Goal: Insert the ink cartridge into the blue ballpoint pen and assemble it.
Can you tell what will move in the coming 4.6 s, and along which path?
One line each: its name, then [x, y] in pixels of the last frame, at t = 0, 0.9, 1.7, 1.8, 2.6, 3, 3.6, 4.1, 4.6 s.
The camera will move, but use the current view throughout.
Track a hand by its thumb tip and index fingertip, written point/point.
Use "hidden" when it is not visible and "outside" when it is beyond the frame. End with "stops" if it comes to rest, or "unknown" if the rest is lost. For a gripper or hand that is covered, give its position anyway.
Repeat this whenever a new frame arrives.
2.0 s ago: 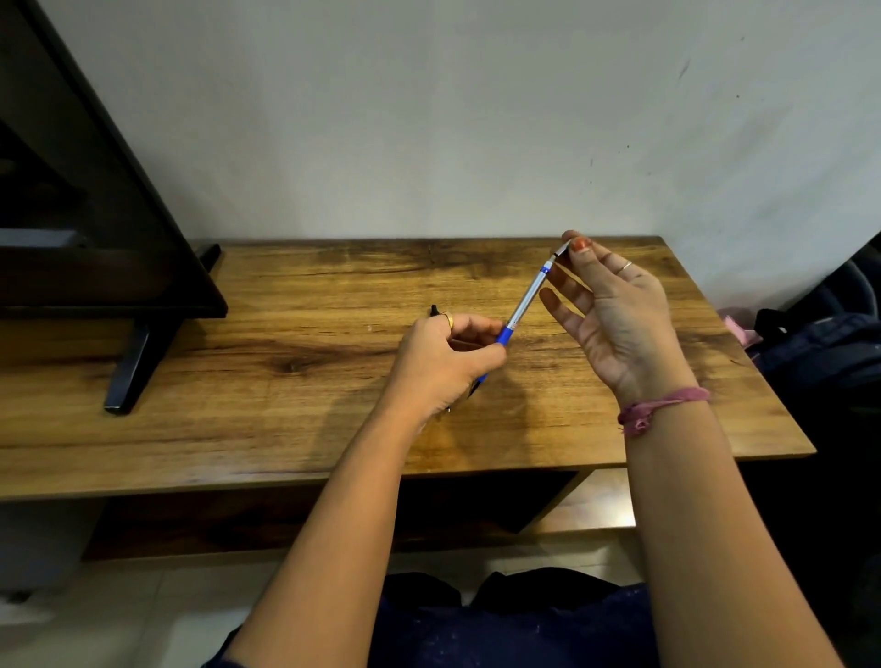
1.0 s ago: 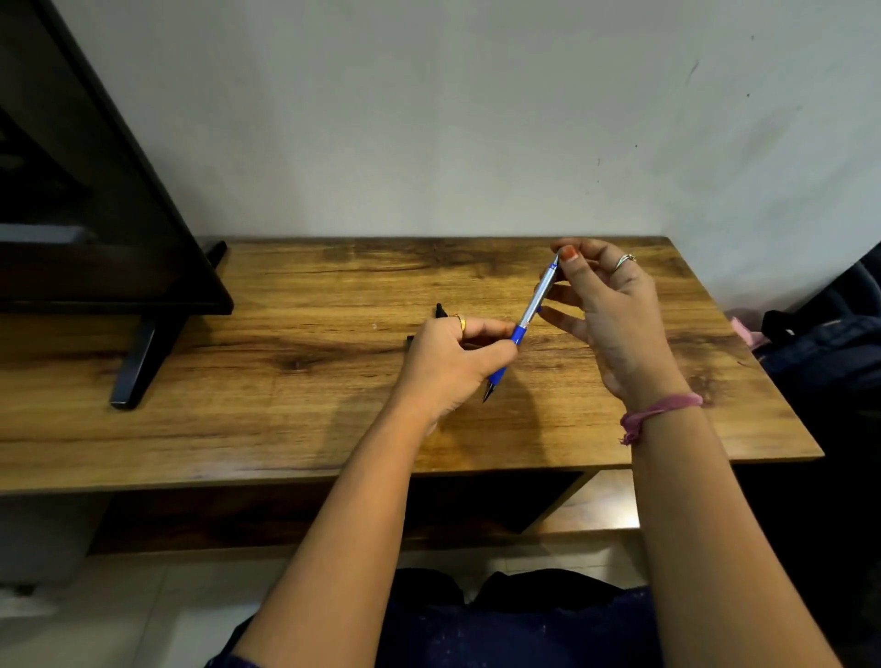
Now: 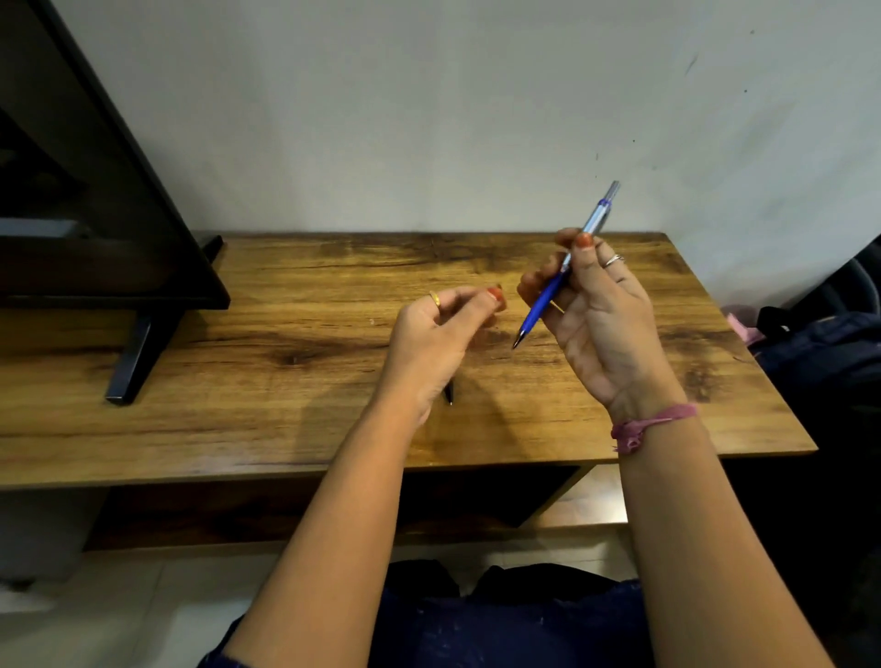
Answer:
blue and silver pen: [564, 269] [634, 268] [620, 296] [617, 298] [612, 306] [609, 310] [612, 312] [613, 311] [599, 307]
silver push-button cap: [613, 190] [708, 197] [685, 226] [681, 230] [676, 242] [674, 247] [678, 245] [677, 245] [662, 240]
left hand: [492, 295]/[500, 290] [352, 266]/[354, 264] [355, 266]/[355, 264] [356, 266]/[357, 265] [357, 267]/[359, 264] [361, 266]/[362, 265] [361, 272]/[362, 270] [361, 272]/[361, 271] [352, 270]/[352, 269]
right hand: [575, 242]/[554, 240] [715, 197]/[653, 276] [693, 223]/[640, 308] [698, 224]/[638, 306] [683, 235]/[634, 312] [686, 233]/[632, 315] [694, 236]/[635, 319] [693, 235]/[637, 318] [674, 233]/[621, 313]

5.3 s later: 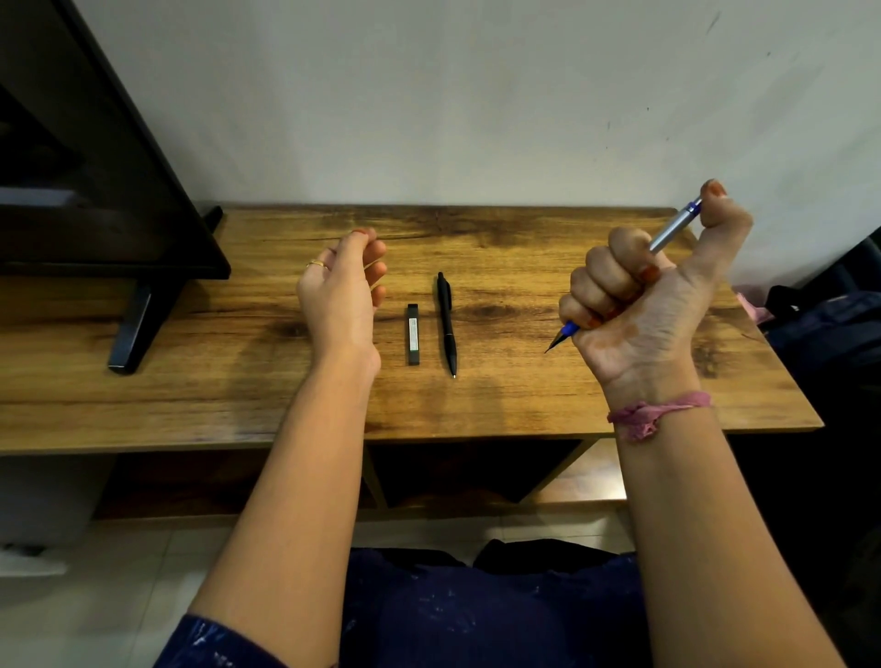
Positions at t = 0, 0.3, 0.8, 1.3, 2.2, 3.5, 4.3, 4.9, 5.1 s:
blue and silver pen: [628, 271] [627, 273] [608, 277] [522, 303] [490, 325] [483, 285] stops
silver push-button cap: [698, 204] [701, 200] [664, 204] [505, 243] [481, 275] stops
grey refill case with white label: [413, 335] [413, 335] [413, 335] [413, 335] [413, 335] [413, 335] [404, 311] [392, 318] [392, 318]
left hand: [368, 235]/[367, 234] [367, 237]/[368, 236] [373, 239]/[375, 237] [372, 242]/[374, 239] [372, 240]/[374, 238] [419, 321]/[403, 321] stops
right hand: [711, 193]/[653, 278] [716, 198]/[649, 280] [668, 219]/[616, 257] [512, 288]/[516, 281] [480, 301]/[491, 297] [498, 276]/[497, 272] [487, 280]/[485, 277] [445, 314]/[457, 322] [445, 315]/[457, 324]

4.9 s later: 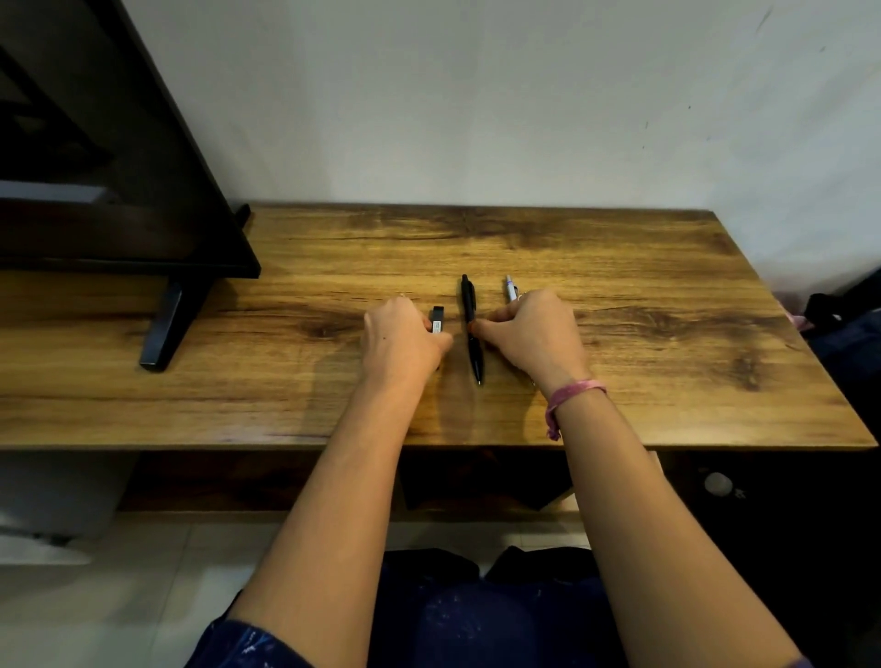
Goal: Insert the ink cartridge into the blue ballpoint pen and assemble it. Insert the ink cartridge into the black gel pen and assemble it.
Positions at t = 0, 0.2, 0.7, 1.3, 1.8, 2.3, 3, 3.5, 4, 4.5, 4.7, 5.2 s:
black pen: [472, 329] [476, 330] [473, 328] [447, 371] [447, 330] [469, 302] [496, 313] [504, 320] [467, 313] [470, 318] [478, 322] [488, 322]
black push-button cap: [465, 278] [467, 279] [454, 280] hidden hidden [459, 226] [506, 237] [518, 225] [499, 326] stops
tiny pen end plug: hidden hidden hidden hidden hidden hidden hidden hidden [470, 239] [474, 244] [487, 248] [498, 245]
left hand: [444, 326]/[429, 321] [445, 325]/[431, 323] [448, 311]/[439, 325] [452, 296]/[459, 311] [407, 267]/[414, 280] [487, 289]/[479, 286] [515, 306]/[513, 297] [521, 315]/[520, 304] [487, 295]/[472, 292] [489, 301]/[472, 296] [497, 307]/[487, 301] [507, 312]/[505, 299]
right hand: [472, 318]/[484, 327] [473, 319]/[484, 329] [466, 318]/[483, 334] [449, 355]/[471, 365] [449, 359]/[466, 362] [489, 276]/[488, 273] [503, 242]/[493, 233] [517, 225]/[498, 220] [503, 315]/[503, 317] [509, 288]/[505, 290] [497, 253]/[493, 267] [505, 247]/[500, 240]

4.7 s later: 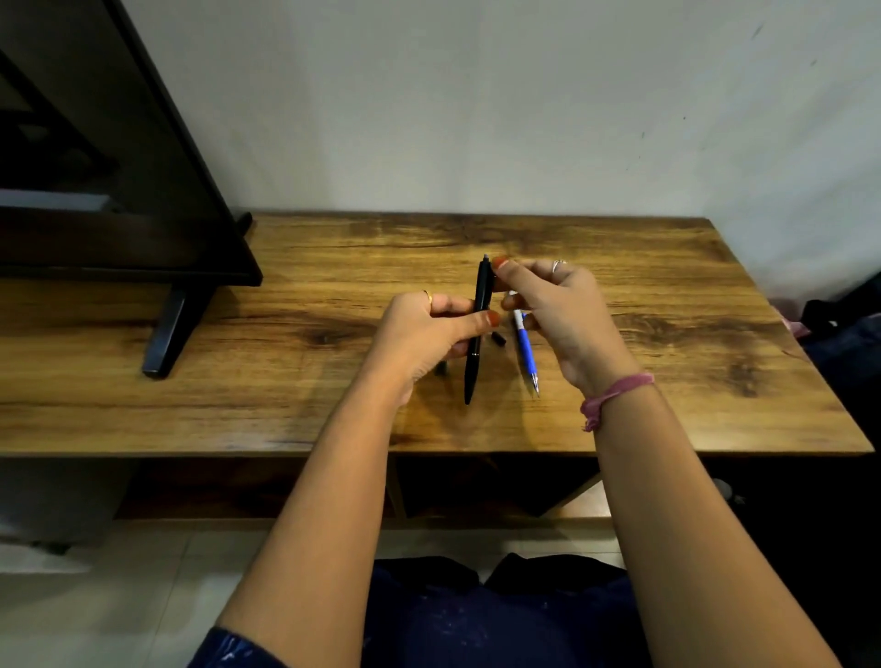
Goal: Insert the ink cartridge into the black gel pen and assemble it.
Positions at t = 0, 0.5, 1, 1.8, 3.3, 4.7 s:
black pen: [478, 329] [487, 329] [458, 322] [462, 321] [481, 347] [481, 347]
tiny pen end plug: [486, 256] [497, 254] [516, 333] [506, 351] stops
grey refill case with white label: [440, 366] [440, 366] [440, 366] [440, 366] [446, 334] [425, 276]
left hand: [496, 315]/[487, 308] [506, 320]/[504, 307] [476, 301]/[461, 293] [479, 304]/[462, 293] [454, 335]/[443, 337] [432, 287]/[426, 271]
right hand: [496, 262]/[492, 275] [504, 255]/[500, 248] [514, 330]/[524, 336] [532, 318]/[528, 317] [486, 323]/[498, 339] [444, 368]/[438, 364]

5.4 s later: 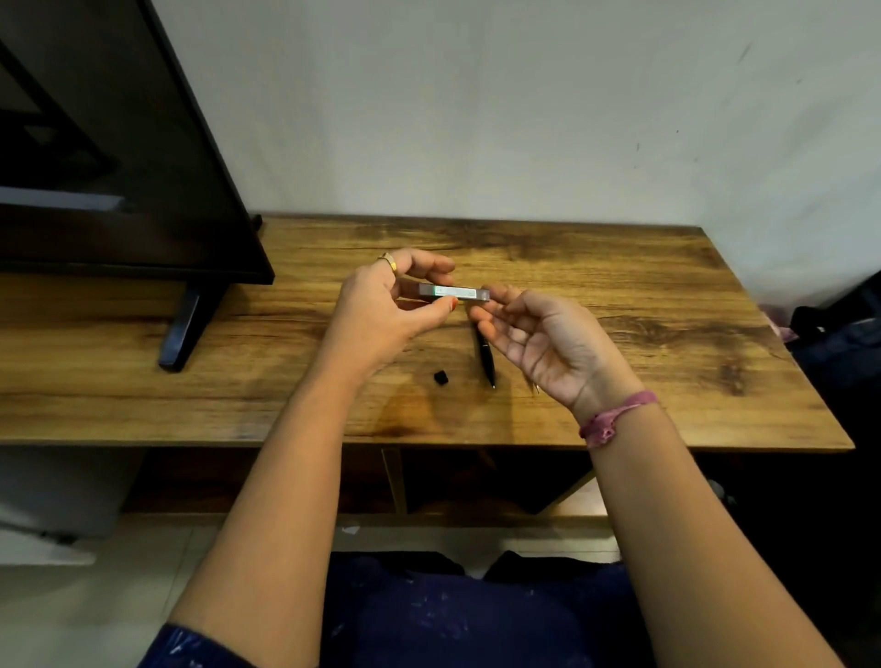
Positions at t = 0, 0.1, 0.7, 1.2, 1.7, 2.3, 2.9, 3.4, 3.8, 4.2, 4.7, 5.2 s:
grey refill case with white label: [454, 292] [455, 296] [453, 301] [455, 303] [451, 301] [453, 302] [457, 301] [445, 300] [420, 318] [420, 334] hidden hidden
thin dark refill: hidden hidden hidden hidden hidden hidden [486, 273] [494, 263] [511, 259] [510, 263] [542, 260] [556, 257]
left hand: [456, 304]/[458, 264] [456, 307]/[461, 266] [453, 312]/[468, 274] [454, 310]/[471, 274] [449, 310]/[463, 273] [448, 317]/[451, 279] [458, 323]/[459, 294] [452, 328]/[450, 306] [422, 334]/[422, 326] [422, 344]/[418, 341] [497, 336]/[472, 338] [492, 346]/[468, 337]
right hand: [502, 313]/[482, 296] [501, 314]/[484, 298] [485, 324]/[473, 310] [483, 322]/[473, 305] [486, 311]/[478, 303] [494, 288]/[493, 275] [503, 255]/[510, 240] [532, 242]/[538, 221] [542, 239]/[550, 227] [544, 243]/[549, 229] [577, 242]/[582, 231] [593, 232]/[601, 221]

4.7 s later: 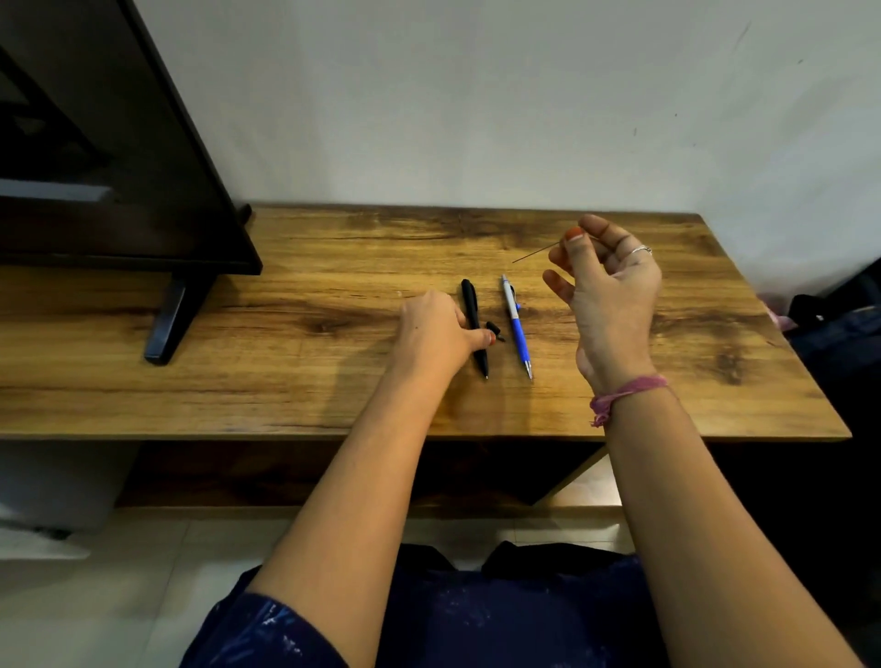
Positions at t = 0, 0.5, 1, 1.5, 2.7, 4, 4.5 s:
black pen: [476, 328] [480, 326] [506, 271] [524, 261] [525, 261] [486, 287] [469, 337]
thin dark refill: [541, 251] [555, 247] [579, 195] [596, 172] hidden hidden hidden
left hand: [496, 327]/[471, 330] [491, 337]/[466, 329] [505, 301]/[491, 287] [515, 292]/[508, 281] [512, 294]/[508, 276] [470, 292]/[462, 280] [380, 246]/[382, 239]
right hand: [576, 231]/[581, 221] [592, 222]/[600, 210] [624, 158]/[636, 146] [650, 131]/[659, 123] [600, 174]/[603, 148] [480, 294]/[486, 295] [468, 330]/[480, 339]

